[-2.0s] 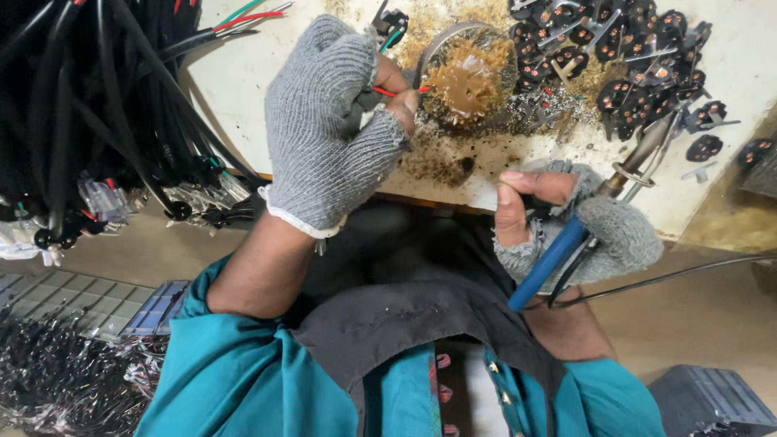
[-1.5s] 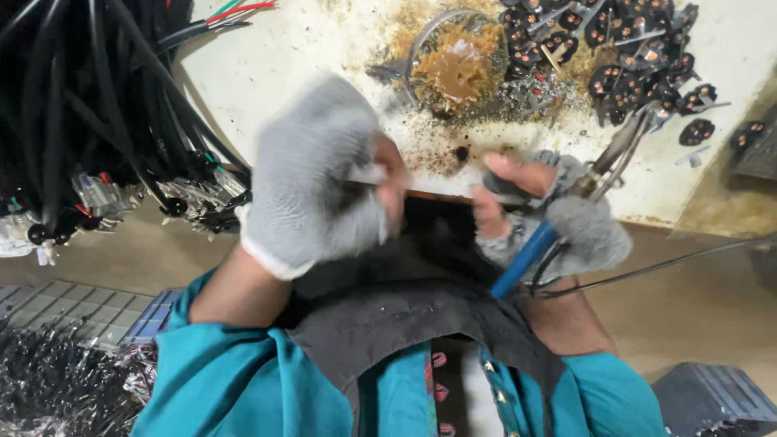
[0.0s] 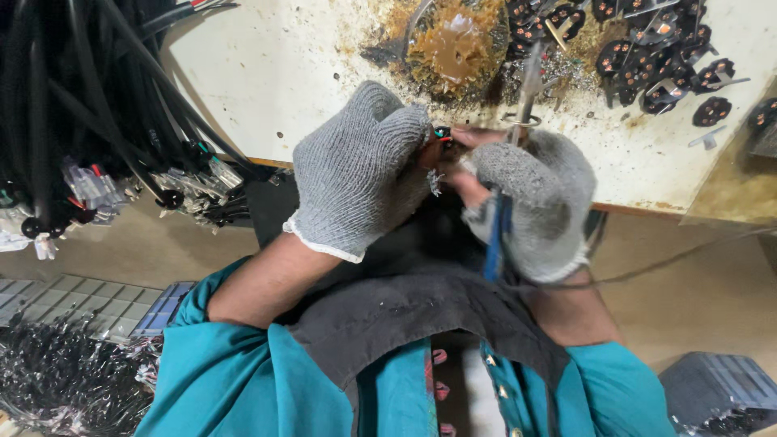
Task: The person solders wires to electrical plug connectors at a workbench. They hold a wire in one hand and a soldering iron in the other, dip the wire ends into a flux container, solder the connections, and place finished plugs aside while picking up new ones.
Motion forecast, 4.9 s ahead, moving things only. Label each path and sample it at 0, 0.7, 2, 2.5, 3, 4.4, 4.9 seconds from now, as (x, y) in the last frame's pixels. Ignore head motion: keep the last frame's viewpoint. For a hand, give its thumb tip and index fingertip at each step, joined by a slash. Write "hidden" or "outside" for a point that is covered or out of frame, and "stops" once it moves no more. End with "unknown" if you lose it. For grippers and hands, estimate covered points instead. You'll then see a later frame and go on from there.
blue-handled soldering iron: (510, 172) (490, 228) (484, 223) (730, 209) (578, 200) (557, 170) (527, 171)
black cable with attached plug: (437, 137) (440, 139) (440, 137) (440, 136) (441, 138) (442, 137) (400, 155)
black plug connector with metal pins: hidden hidden hidden hidden (499, 152) (467, 137) (467, 137)
left hand: (436, 148)/(416, 143) (437, 158)/(418, 148) (444, 158)/(421, 147) (441, 150)/(415, 148) (440, 151)/(416, 146) (436, 144)/(411, 144) (363, 213)/(345, 171)
right hand: (452, 174)/(471, 148) (469, 216)/(477, 214) (465, 208)/(483, 242) (638, 187)/(656, 198) (548, 161)/(555, 146) (465, 167)/(485, 149) (454, 157)/(480, 129)

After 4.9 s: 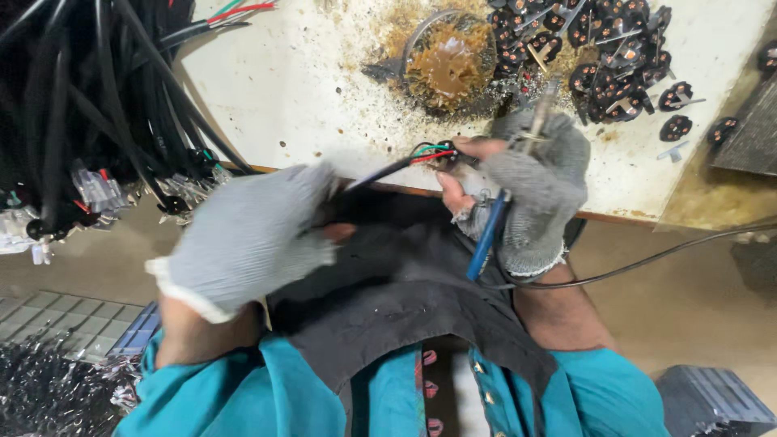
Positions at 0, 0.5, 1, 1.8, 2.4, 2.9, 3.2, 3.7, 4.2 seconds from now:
blue-handled soldering iron: (512, 182) (505, 170) (525, 180) (529, 217) (549, 207) (540, 205) (565, 182) (509, 188) (514, 245)
black cable with attached plug: (395, 166) (409, 167) (243, 173) hidden hidden hidden hidden hidden hidden
black cable with red and green wire ends: hidden hidden hidden (434, 209) (430, 211) (417, 210) (363, 157) (369, 137) (422, 180)
left hand: (359, 221)/(342, 181) (396, 158)/(393, 155) (233, 96)/(171, 48) (437, 231)/(436, 203) (429, 234)/(440, 194) (426, 223)/(420, 201) (398, 145)/(383, 153) (404, 121)/(385, 106) (424, 202)/(416, 171)
right hand: (445, 169)/(469, 143) (493, 153)/(491, 146) (468, 165)/(474, 131) (461, 219)/(448, 210) (459, 214)/(469, 198) (453, 210)/(465, 203) (490, 177)/(505, 166) (449, 176)/(472, 177) (470, 240)/(495, 212)

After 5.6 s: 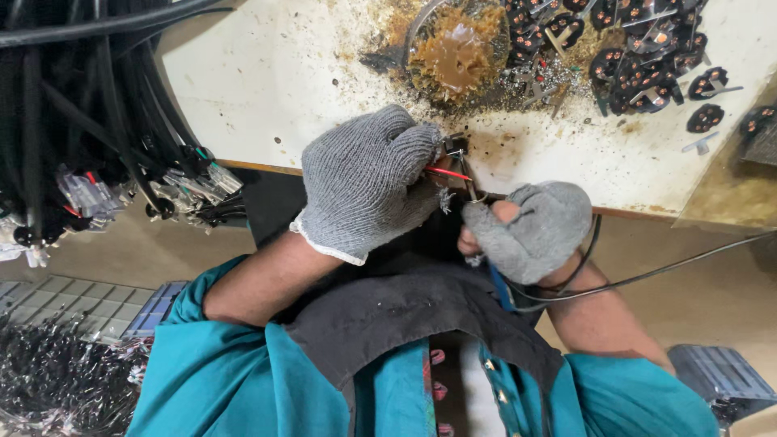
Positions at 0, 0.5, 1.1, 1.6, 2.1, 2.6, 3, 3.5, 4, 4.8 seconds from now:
blue-handled soldering iron: (486, 231) (483, 230) (498, 234) (499, 233) (551, 184) (557, 206) (537, 179) (553, 199) (552, 204) (603, 188)
black cable with red and green wire ends: (437, 169) (438, 169) (437, 167) (437, 166) (438, 167) (439, 166) (440, 166) (442, 194) (441, 194) (357, 96)
black plug connector with metal pins: (455, 146) (455, 146) (455, 146) (455, 146) (455, 146) (455, 146) (455, 146) (463, 154) (462, 170) (373, 19)
left hand: (444, 179)/(431, 152) (448, 181)/(433, 147) (443, 182)/(433, 148) (442, 180)/(429, 148) (441, 179)/(429, 152) (442, 178)/(430, 153) (447, 175)/(431, 148) (430, 210)/(423, 189) (427, 217)/(425, 187) (395, 110)/(366, 116)
right hand: (472, 211)/(479, 239) (467, 212)/(477, 239) (474, 228)/(491, 232) (480, 218)/(498, 219) (509, 189)/(544, 159) (505, 171)/(526, 160) (441, 181)/(469, 163) (466, 189)/(474, 186) (472, 194)/(487, 184) (515, 149)/(529, 157)

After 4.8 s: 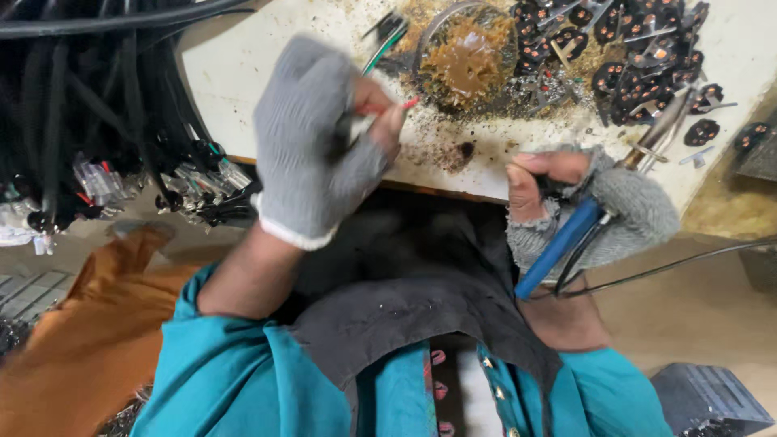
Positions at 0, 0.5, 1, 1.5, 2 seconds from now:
blue-handled soldering iron: (603, 197) (584, 194) (565, 215) (517, 186) (508, 187)
black cable with red and green wire ends: (369, 100) (380, 80) (445, 194) (441, 159) (441, 154)
black plug connector with metal pins: (388, 27) (403, 3) (485, 173) (450, 153) (448, 149)
left hand: (405, 115)/(377, 119) (407, 99)/(387, 99) (450, 242)/(434, 220) (427, 181)/(424, 151) (437, 164)/(429, 151)
right hand: (519, 157)/(532, 165) (505, 165)/(517, 169) (469, 190)/(486, 171) (457, 167)/(486, 165) (465, 173)/(476, 155)

